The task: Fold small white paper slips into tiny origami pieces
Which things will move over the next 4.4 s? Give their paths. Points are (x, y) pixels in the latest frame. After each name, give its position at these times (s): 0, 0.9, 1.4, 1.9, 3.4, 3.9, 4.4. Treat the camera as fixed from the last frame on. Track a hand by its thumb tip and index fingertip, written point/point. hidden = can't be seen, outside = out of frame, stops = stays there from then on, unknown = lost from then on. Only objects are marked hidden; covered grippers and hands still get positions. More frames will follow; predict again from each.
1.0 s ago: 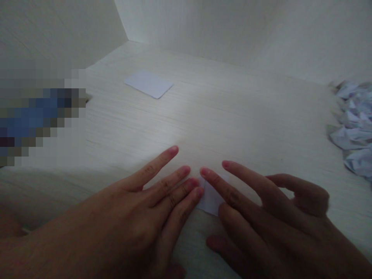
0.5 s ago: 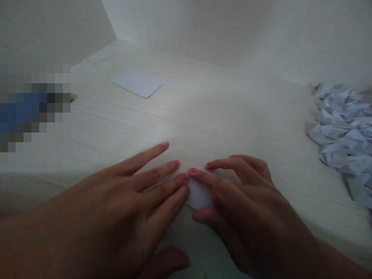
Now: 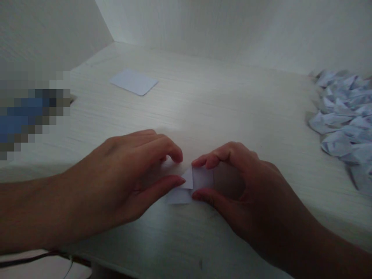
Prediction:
white paper slip with folds: (189, 184) (195, 174) (195, 182) (193, 183) (189, 184) (189, 187) (188, 190)
left hand: (179, 179)/(182, 166) (186, 170)/(194, 158) (184, 176)/(181, 184) (178, 179)/(186, 180) unknown
right hand: (202, 184)/(201, 168) (203, 162)/(202, 173) (208, 173)/(199, 179) (211, 183)/(192, 179) (204, 195)/(183, 173) unknown

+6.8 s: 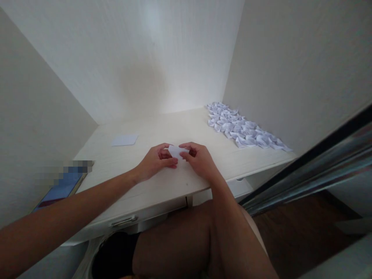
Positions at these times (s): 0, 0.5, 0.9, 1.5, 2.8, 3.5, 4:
white paper slip with folds: (177, 152) (172, 150) (170, 150) (168, 149) (172, 155) stops
left hand: (180, 160)/(177, 151) (173, 157)/(170, 145) (172, 155)/(169, 144) (172, 155)/(167, 145) (172, 154)/(168, 152) (172, 155)/(165, 144) (171, 153)/(167, 147)
right hand: (181, 153)/(178, 148) (176, 155)/(174, 146) (176, 152)/(173, 146) (173, 153)/(174, 148) (172, 154)/(181, 158) (172, 154)/(179, 148) (172, 154)/(182, 150)

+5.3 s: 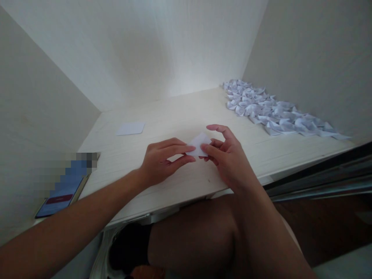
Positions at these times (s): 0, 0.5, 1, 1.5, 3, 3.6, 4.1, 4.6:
left hand: (195, 158)/(197, 151) (190, 153)/(191, 152) (191, 146)/(188, 147) (190, 145)/(185, 148) (189, 147)/(182, 147) (194, 161)/(194, 148) (193, 158)/(196, 155) (190, 150)/(192, 149)
right hand: (200, 145)/(207, 128) (197, 147)/(200, 138) (196, 146)/(195, 146) (197, 142)/(200, 142) (201, 144)/(206, 144) (206, 142)/(214, 141) (205, 145)/(209, 146) (203, 156)/(205, 146)

